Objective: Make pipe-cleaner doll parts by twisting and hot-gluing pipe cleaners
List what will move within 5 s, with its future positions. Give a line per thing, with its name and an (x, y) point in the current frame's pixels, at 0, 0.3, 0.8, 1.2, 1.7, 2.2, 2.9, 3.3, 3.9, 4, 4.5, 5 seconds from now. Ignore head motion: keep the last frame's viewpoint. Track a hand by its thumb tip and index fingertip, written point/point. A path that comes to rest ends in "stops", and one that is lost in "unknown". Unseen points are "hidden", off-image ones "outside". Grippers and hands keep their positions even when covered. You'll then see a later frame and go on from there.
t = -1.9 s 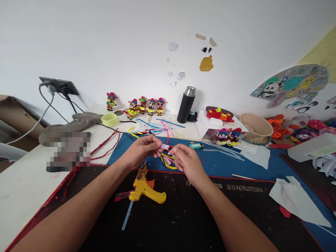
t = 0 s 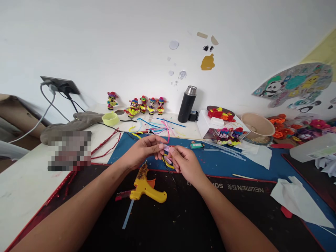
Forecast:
left hand: (166, 146)/(166, 144) (166, 144)/(162, 148) (166, 147)/(166, 148) (168, 147)/(165, 151) stops

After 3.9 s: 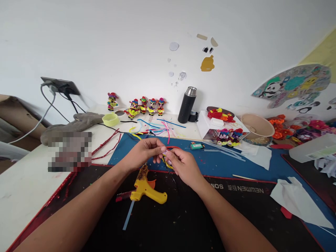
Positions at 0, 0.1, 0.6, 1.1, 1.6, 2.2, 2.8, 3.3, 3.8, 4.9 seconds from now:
small lilac pipe-cleaner piece: (165, 153) (165, 153) (165, 152) (165, 152) (165, 152) (165, 148) (158, 140) (155, 137) (157, 139) (159, 143)
left hand: (169, 148)/(164, 153) (169, 148)/(163, 153) (169, 147)/(165, 152) (170, 149)/(164, 153) (170, 147)/(163, 153) (169, 149)/(170, 149) (160, 136)/(160, 141) (158, 134)/(158, 138) (160, 136)/(160, 141) (164, 142)/(166, 141)
right hand: (166, 151)/(166, 162) (166, 152)/(166, 163) (167, 150)/(168, 163) (167, 149)/(167, 163) (166, 150)/(167, 164) (168, 148)/(168, 162) (179, 140)/(175, 151) (175, 149)/(173, 152) (174, 155)/(169, 149) (171, 147)/(171, 151)

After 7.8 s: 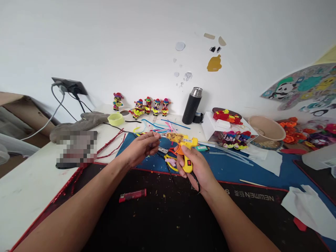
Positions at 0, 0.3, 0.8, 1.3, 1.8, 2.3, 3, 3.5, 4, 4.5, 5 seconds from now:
small lilac pipe-cleaner piece: (156, 135) (155, 136) (156, 137) (156, 137) (155, 148) (155, 157) (154, 151) (154, 147) (148, 145) (164, 177) (145, 146)
left hand: (162, 136)/(159, 140) (163, 137)/(160, 138) (164, 137)/(157, 143) (165, 138)/(157, 143) (144, 142)/(136, 144) (163, 163)/(162, 165) (168, 153)/(164, 157) (163, 149)/(161, 154) (157, 146)/(152, 150) (179, 187)/(176, 195) (157, 154)/(150, 160)
right hand: (183, 143)/(178, 154) (180, 146)/(176, 153) (178, 146)/(175, 155) (179, 147)/(173, 153) (184, 144)/(177, 151) (183, 144)/(176, 150) (182, 144)/(176, 151) (180, 145)/(174, 152) (178, 146)/(175, 156) stops

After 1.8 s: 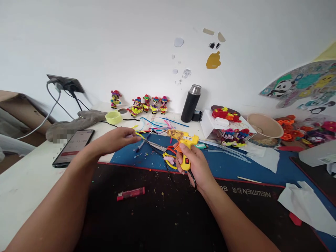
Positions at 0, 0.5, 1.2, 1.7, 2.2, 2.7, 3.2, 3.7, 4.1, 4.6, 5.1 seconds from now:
small lilac pipe-cleaner piece: (154, 146) (154, 155) (153, 149) (153, 145) (146, 143) (162, 175) (143, 144) (143, 131) (151, 136) (154, 136) (159, 138)
left hand: (142, 140)/(135, 142) (162, 160)/(161, 163) (166, 151)/(163, 155) (162, 147)/(159, 152) (156, 144)/(151, 148) (177, 185)/(174, 193) (155, 152)/(149, 158) (153, 133)/(150, 138) (153, 136)/(159, 130) (155, 134)/(157, 132) (161, 142)/(161, 135)
right hand: (182, 142)/(175, 149) (181, 142)/(174, 148) (180, 142)/(174, 149) (178, 143)/(173, 150) (176, 144)/(174, 154) (175, 145)/(171, 153) (174, 145)/(171, 153) (174, 145)/(171, 153) (174, 145)/(172, 155) (178, 143)/(176, 156) (179, 142)/(179, 156)

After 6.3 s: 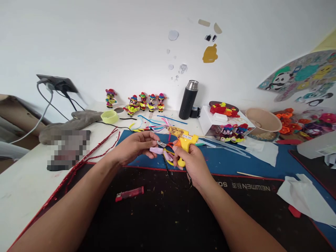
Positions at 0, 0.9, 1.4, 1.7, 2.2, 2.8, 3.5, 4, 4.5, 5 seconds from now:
small lilac pipe-cleaner piece: (156, 150) (176, 151) (176, 151) (175, 153) (174, 153) (174, 153) (170, 156) (171, 155) stops
left hand: (161, 144)/(160, 141) (165, 151)/(163, 145) (142, 137)/(142, 136) (134, 138)/(137, 139) (138, 135)/(130, 142) (173, 152)/(172, 159) (171, 152)/(168, 161) (176, 157)/(171, 165) (178, 158)/(170, 161) (173, 153)/(169, 151)

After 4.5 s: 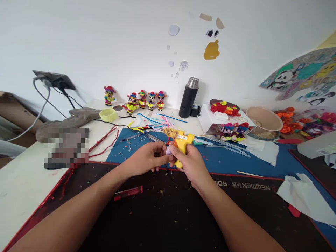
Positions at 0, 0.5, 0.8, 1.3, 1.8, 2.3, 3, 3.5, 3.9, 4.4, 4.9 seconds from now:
yellow hot glue gun: (181, 139) (183, 139) (182, 139) (182, 140) (180, 141) (179, 141) (188, 136) (189, 134) (180, 125) (180, 135) (176, 138)
small lilac pipe-cleaner piece: (169, 151) (170, 152) (170, 153) (169, 151) (169, 151) (169, 151) (160, 140) (152, 132) stops
left hand: (177, 157)/(169, 160) (172, 152)/(168, 150) (173, 152)/(168, 151) (172, 151)/(167, 149) (172, 151)/(170, 150) (172, 152)/(169, 152) (163, 141)/(160, 141) (155, 134)/(152, 134) (152, 132)/(149, 132) (152, 133)/(149, 133) (154, 134)/(151, 133)
right hand: (169, 144)/(169, 146) (169, 143)/(169, 145) (170, 142)/(169, 146) (170, 142)/(169, 148) (169, 143)/(169, 149) (169, 143)/(168, 150) (183, 134)/(177, 145) (184, 133)/(178, 139) (177, 124)/(171, 134) (177, 133)/(171, 145) (169, 137)/(170, 155)

